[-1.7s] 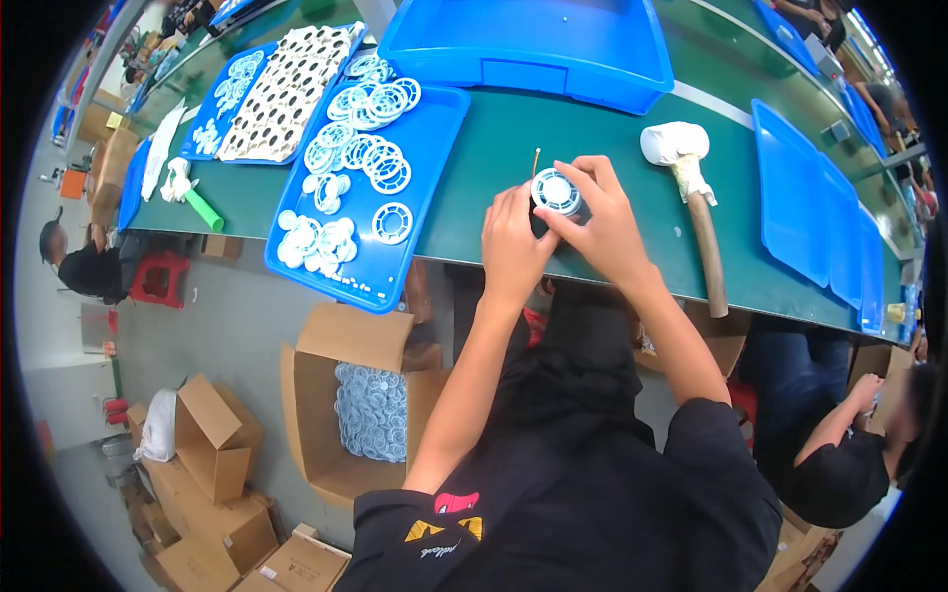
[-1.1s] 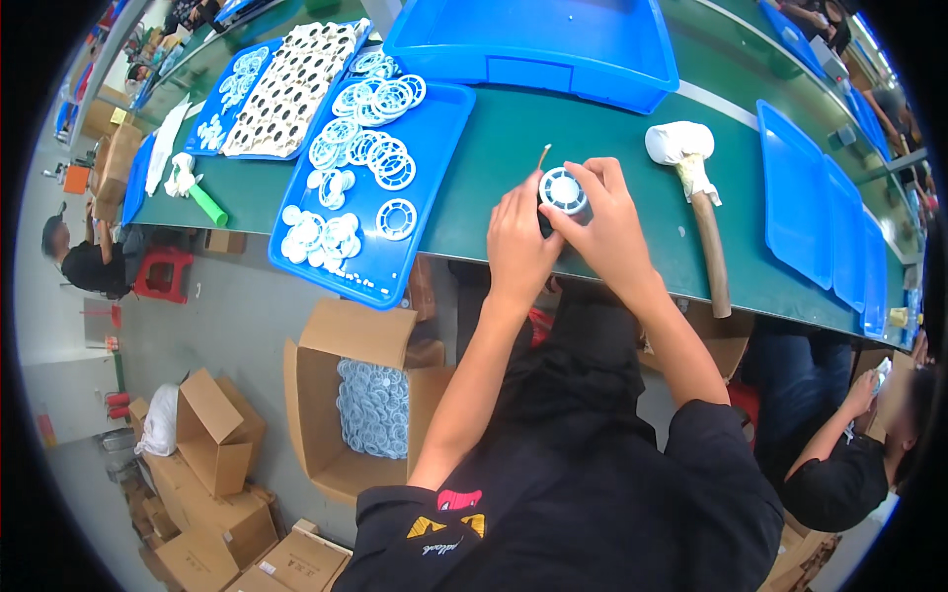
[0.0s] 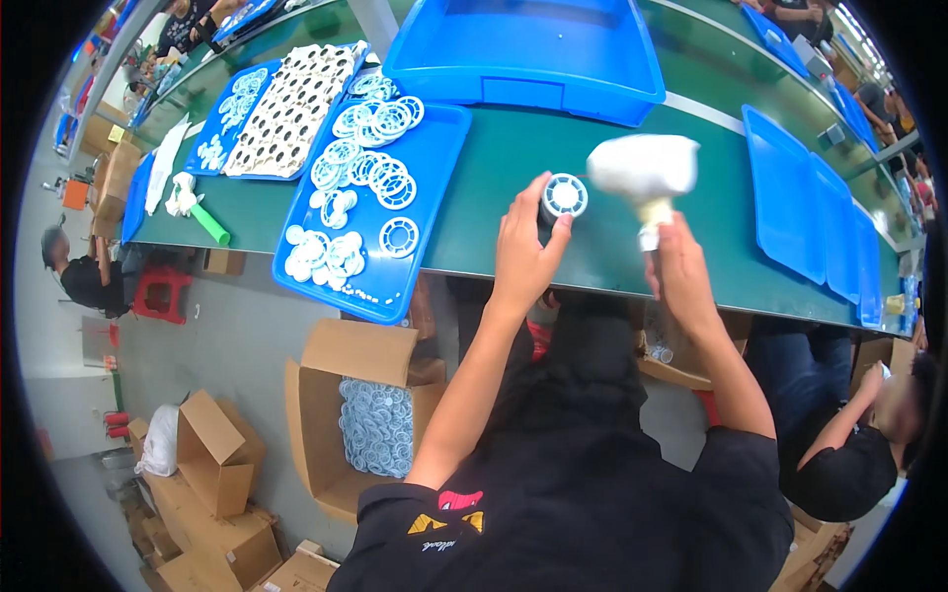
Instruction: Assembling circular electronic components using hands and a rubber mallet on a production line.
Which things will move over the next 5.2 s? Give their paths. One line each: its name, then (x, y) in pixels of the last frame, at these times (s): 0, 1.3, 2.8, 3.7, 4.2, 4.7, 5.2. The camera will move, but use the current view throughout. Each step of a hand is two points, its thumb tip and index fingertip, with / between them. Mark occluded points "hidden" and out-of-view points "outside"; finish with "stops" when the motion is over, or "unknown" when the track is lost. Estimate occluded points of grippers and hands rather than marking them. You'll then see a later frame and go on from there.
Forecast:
wooden-handled mallet with white wrapped head: (653, 215) (651, 199) (647, 190) stops
pale blue cylindrical component with wire: (561, 201) (569, 203) (780, 218) hidden hidden hidden hidden
pale blue cylindrical component with wire: hidden hidden (559, 12) (525, 32) (522, 83) (517, 152) (510, 238)
pale blue cylindrical component with wire: hidden hidden outside (543, 54) (538, 238) (557, 217) (559, 198)
left hand: (572, 218)/(549, 178) (572, 219)/(530, 168) (558, 233)/(560, 222) (569, 239)/(516, 186) (556, 251)/(530, 197) (559, 229)/(561, 175) (534, 255)/(503, 217)
right hand: (662, 222)/(645, 231) (665, 198)/(644, 209) (739, 155)/(752, 144) (550, 43)/(546, 45) (547, 230)/(529, 227) (543, 229)/(539, 193) (559, 220)/(557, 179)

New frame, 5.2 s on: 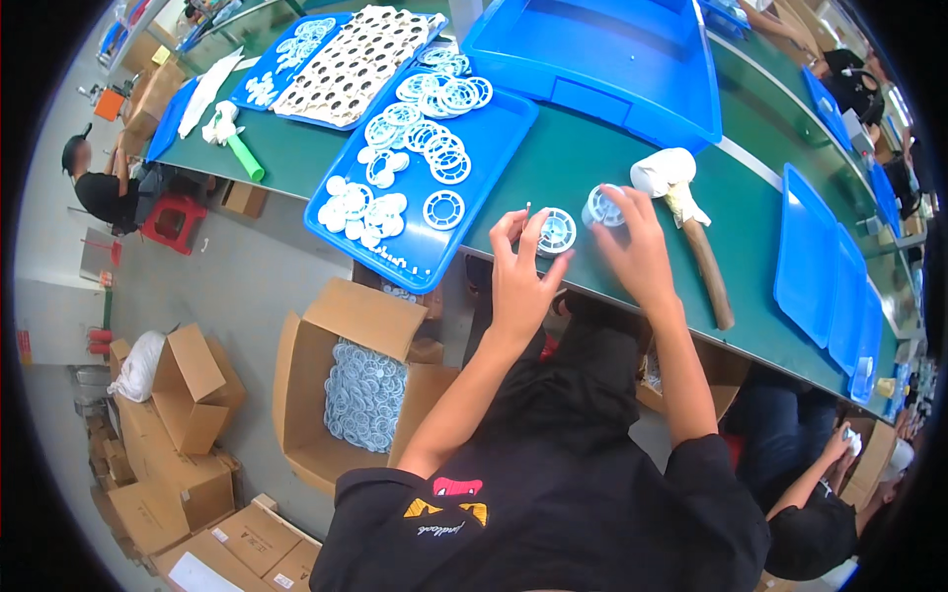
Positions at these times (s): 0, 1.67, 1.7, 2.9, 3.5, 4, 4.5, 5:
pale blue slotted plastic ring: (443, 210) (443, 210) (443, 210) (465, 180) (539, 225) stops
left hand: (568, 257)/(549, 214) (557, 246)/(537, 201) (556, 245)/(537, 200) (571, 239)/(535, 198) (550, 250)/(528, 208) (548, 256)/(528, 208) (551, 245)/(517, 204) (561, 244)/(520, 205)
right hand: (598, 228)/(606, 190) (554, 235)/(561, 213) (553, 234)/(561, 213) (454, 199)/(465, 180) (545, 252)/(545, 202) (551, 253)/(541, 205) (546, 252)/(543, 207) (547, 253)/(548, 209)

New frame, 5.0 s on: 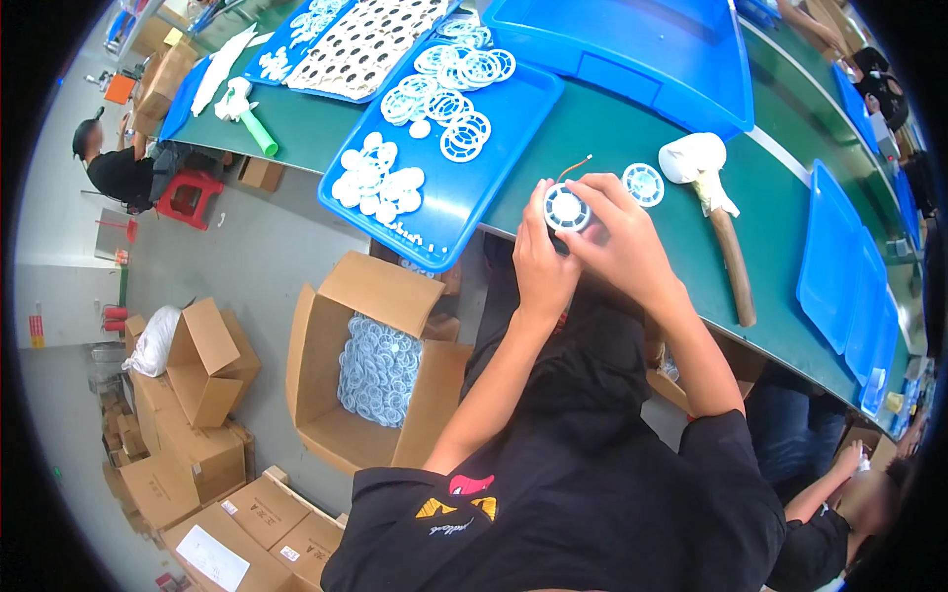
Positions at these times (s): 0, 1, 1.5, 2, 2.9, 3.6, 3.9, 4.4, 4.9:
wooden-handled mallet with white wrapped head: (717, 209) (659, 203) (649, 211) (654, 204) (614, 150) (707, 203) (714, 210) stops
pale blue cylindrical component with wire: (566, 212) (555, 209) (552, 199) (553, 195) (560, 198) (564, 193) (731, 233) (827, 277) (826, 283)
pale blue cylindrical component with wire: (641, 186) (641, 186) (641, 186) (641, 186) (641, 186) (641, 186) (641, 186) (630, 183) (618, 170)
pale blue slotted plastic ring: (566, 207) (560, 203) (555, 194) (556, 190) (563, 193) (567, 188) (738, 235) (829, 275) (834, 284)
small white plastic cap: (566, 209) (563, 202) (559, 193) (561, 189) (568, 190) (567, 185) (724, 228) hidden hidden
left hand: (585, 225)/(543, 182) (579, 232)/(549, 174) (564, 219)/(521, 170) (574, 212)/(532, 162) (570, 213)/(527, 151) (580, 221)/(548, 182) (690, 265)/(707, 194) (631, 208)/(622, 143) (632, 202)/(600, 150)
right hand: (569, 234)/(572, 187) (663, 233)/(647, 238) (649, 237)/(640, 247) (647, 228)/(639, 226) (639, 172)/(647, 179) (708, 219)/(732, 194) (686, 237)/(716, 182) (815, 262)/(847, 272) (625, 203)/(640, 175)

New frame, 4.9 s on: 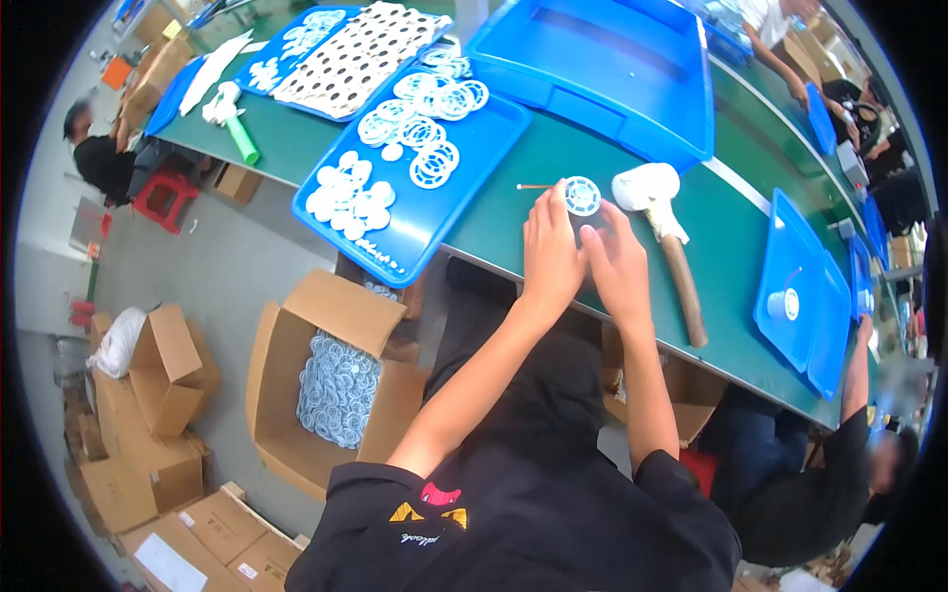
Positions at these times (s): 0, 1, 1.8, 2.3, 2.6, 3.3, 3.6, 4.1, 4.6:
pale blue cylindrical component with wire: (579, 200) (553, 219) (552, 218) stops
pale blue slotted plastic ring: (430, 170) (430, 170) (430, 170) (430, 170) (430, 170) (454, 153) (491, 162) (555, 218) (549, 216)
small white plastic cap: (391, 151) hidden hidden (558, 206) (549, 214) stops
left hand: (592, 231)/(563, 180) (574, 238)/(543, 190) (570, 233)/(536, 193) (564, 236)/(537, 195) (560, 235)/(537, 195) (568, 235)/(532, 194) (561, 241)/(534, 200) (542, 240)/(537, 201) (541, 235)/(537, 202)
right hand: (584, 231)/(600, 205) (394, 172)/(391, 161) (417, 169)/(417, 164) (562, 192)/(564, 191) (555, 200)/(555, 190) (437, 194)/(441, 179) (480, 189)/(500, 179) (546, 245)/(563, 193) (542, 237)/(549, 190)

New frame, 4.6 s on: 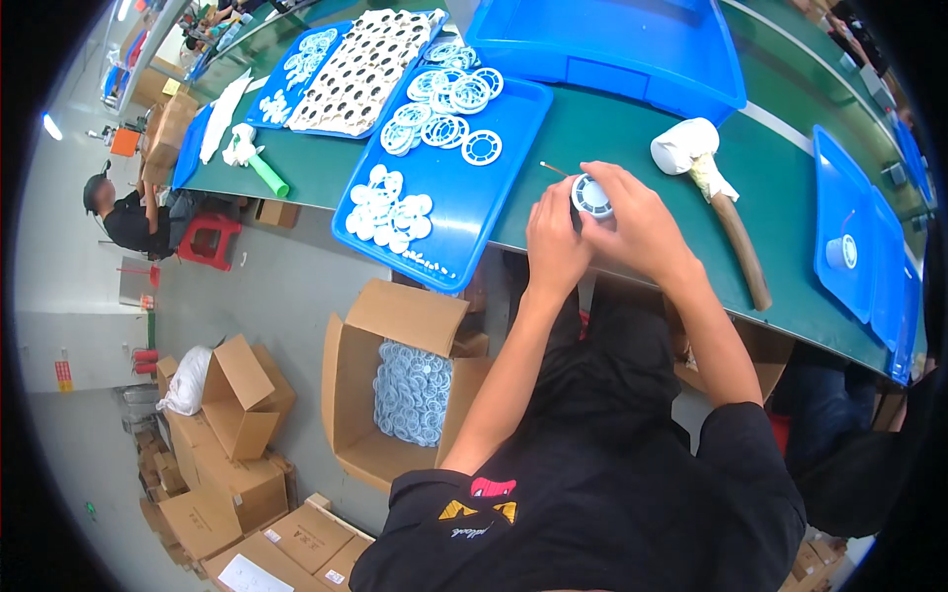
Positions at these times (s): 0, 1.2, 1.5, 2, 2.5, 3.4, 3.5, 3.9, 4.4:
pale blue cylindrical component with wire: (591, 200) (606, 201) (607, 201) (608, 204) (608, 204) (607, 207) stops
pale blue slotted plastic ring: (592, 195) (609, 196) (609, 196) (608, 199) (608, 200) (607, 205) (606, 205) (612, 206) (616, 205)
small white plastic cap: (592, 195) (609, 196) (609, 196) (609, 199) (609, 200) (607, 204) (607, 205) (612, 206) (616, 205)
left hand: (589, 213)/(578, 180) (622, 219)/(600, 170) (619, 225)/(600, 168) (609, 227)/(593, 171) (627, 222)/(587, 175) (623, 222)/(586, 182) (624, 221)/(586, 182) (626, 225)/(596, 182) (626, 228)/(601, 182)
right hand: (590, 216)/(588, 166) (706, 212)/(727, 195) (634, 223)/(662, 176) (600, 223)/(620, 183) (599, 224)/(620, 181) (595, 224)/(623, 187) (595, 225)/(623, 188) (698, 208)/(721, 188) (707, 195)/(704, 205)

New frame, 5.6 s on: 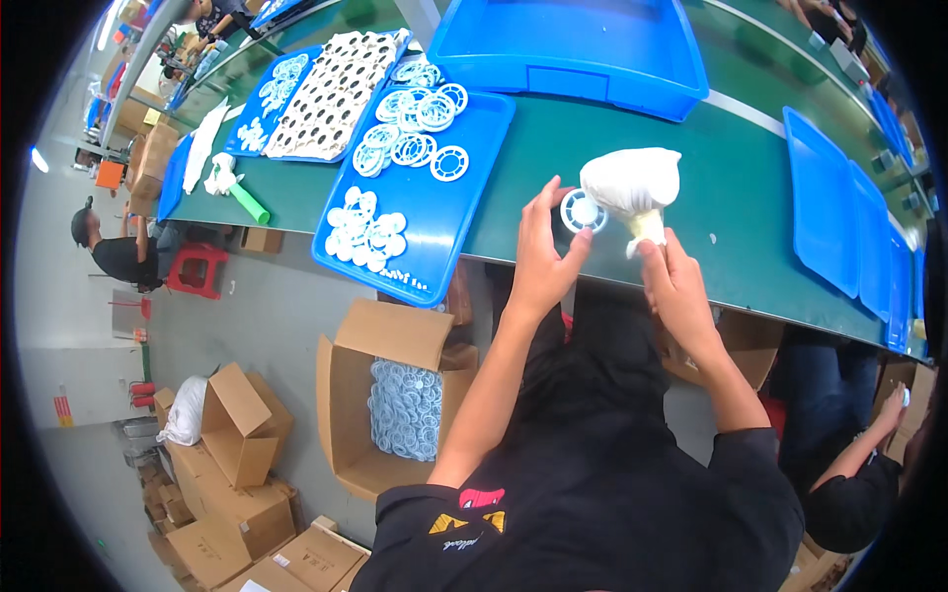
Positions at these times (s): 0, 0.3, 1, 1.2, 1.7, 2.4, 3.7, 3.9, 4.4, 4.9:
wooden-handled mallet with white wrapped head: (647, 231) (667, 220) (660, 200) (641, 206) (633, 199) (652, 186) stops
pale blue cylindrical component with wire: (582, 215) (579, 213) (575, 212) (573, 212) (577, 217) (535, 183) (543, 195) (563, 185) (797, 223) (839, 241)
pale blue slotted plastic ring: (584, 212) (582, 209) (576, 209) (575, 207) (579, 214) hidden hidden hidden (791, 226) hidden
small white plastic cap: (584, 212) (582, 209) (576, 209) (575, 207) (579, 214) hidden hidden hidden (791, 226) hidden
left hand: (588, 234)/(554, 178) (590, 232)/(550, 178) (585, 229)/(545, 178) (585, 226)/(543, 176) (583, 231)/(546, 178) (497, 176)/(541, 170) (516, 193)/(546, 182) (531, 195)/(563, 189) (539, 196)/(567, 188) (536, 190)/(571, 193)
right hand: (651, 234)/(649, 249) (662, 232)/(652, 239) (652, 217)/(657, 225) (649, 214)/(655, 222) (639, 211)/(647, 220) (652, 203)/(665, 172) (555, 220)/(557, 219) (559, 225)/(573, 204) (822, 224)/(808, 207) (831, 228)/(855, 222)

